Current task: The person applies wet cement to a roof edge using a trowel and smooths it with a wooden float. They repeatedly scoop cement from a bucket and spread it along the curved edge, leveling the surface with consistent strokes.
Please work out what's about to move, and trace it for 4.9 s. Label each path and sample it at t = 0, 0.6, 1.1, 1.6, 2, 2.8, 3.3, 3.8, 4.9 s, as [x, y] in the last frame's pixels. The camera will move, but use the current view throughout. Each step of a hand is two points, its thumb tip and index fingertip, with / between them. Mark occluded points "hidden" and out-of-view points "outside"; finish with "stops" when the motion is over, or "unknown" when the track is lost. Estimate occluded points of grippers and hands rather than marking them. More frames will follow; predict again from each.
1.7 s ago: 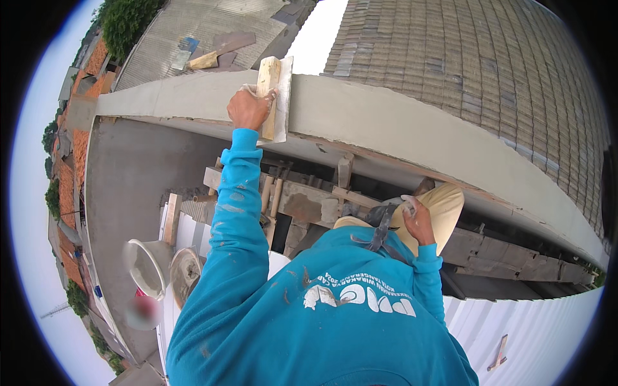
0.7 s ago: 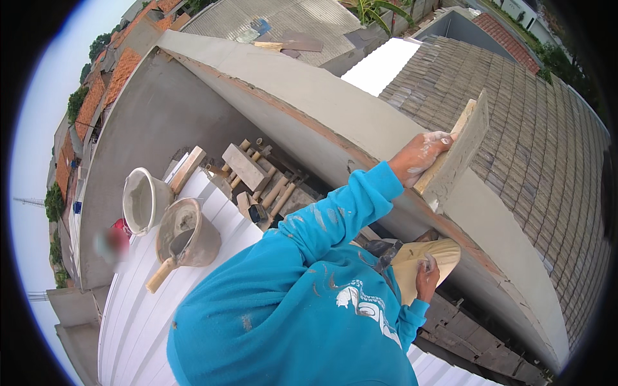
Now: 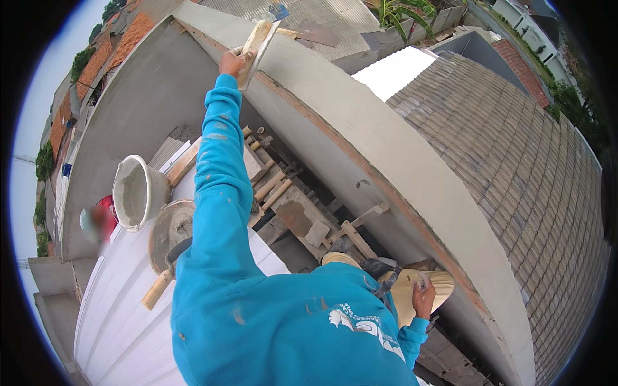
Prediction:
wooden plastering float: [256, 52] [280, 50] [343, 94] [426, 169] [473, 241] [482, 261] [451, 268] [475, 323] [518, 350]
left hand: [255, 50]/[248, 49] [277, 53]/[264, 53] [340, 95]/[320, 87] [424, 173]/[414, 152] [470, 246]/[466, 233] [473, 250]/[479, 255] [439, 255]/[446, 258] [407, 225]/[405, 217] [402, 213]/[395, 210]
right hand: [417, 283]/[420, 274] [415, 284]/[417, 275] [410, 277]/[413, 268] [412, 291]/[417, 281] [416, 297]/[422, 289] [447, 306]/[450, 287] [417, 302]/[439, 282] [460, 341]/[470, 329] [518, 354]/[520, 358]

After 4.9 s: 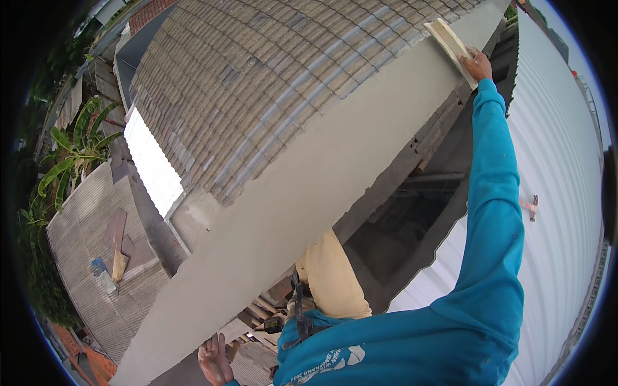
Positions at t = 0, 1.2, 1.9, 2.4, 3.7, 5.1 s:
wooden plastering float: [452, 52] [456, 51] [354, 136] [457, 49] [300, 192] [254, 225]
left hand: [205, 352]/[209, 339] [226, 349]/[217, 338] [202, 349]/[208, 348] [206, 355]/[209, 352] [209, 340]/[209, 334] [213, 344]/[207, 321]
right hand: [459, 54]/[465, 46] [460, 52]/[463, 48] [378, 148]/[381, 119] [458, 52]/[462, 48] [314, 199]/[324, 172] [266, 235]/[277, 211]

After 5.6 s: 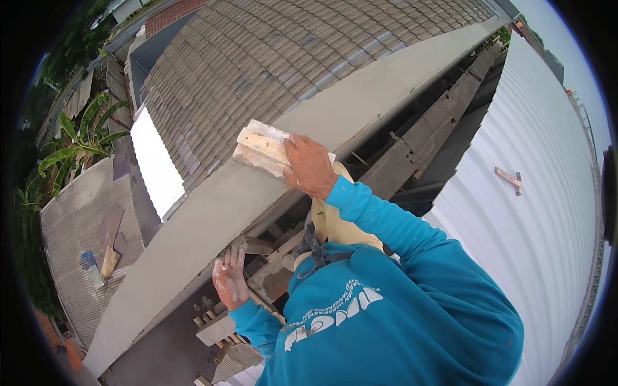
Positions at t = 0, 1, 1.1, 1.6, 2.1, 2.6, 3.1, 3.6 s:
wooden plastering float: [277, 154] [401, 75] [371, 89] [398, 63] [438, 58] [386, 73] [304, 129] [205, 232]
left hand: [227, 267]/[224, 249] [219, 277]/[223, 276] [219, 277]/[224, 277] [214, 271]/[222, 259] [211, 296]/[216, 283] [227, 284]/[222, 283] [231, 268]/[226, 247] [225, 279]/[216, 259]
right hand: [287, 169]/[289, 149] [404, 77]/[413, 70] [380, 95]/[387, 82] [406, 66]/[412, 57] [438, 56]/[443, 55] [391, 75]/[398, 67] [316, 134]/[322, 114] [226, 242]/[220, 213]

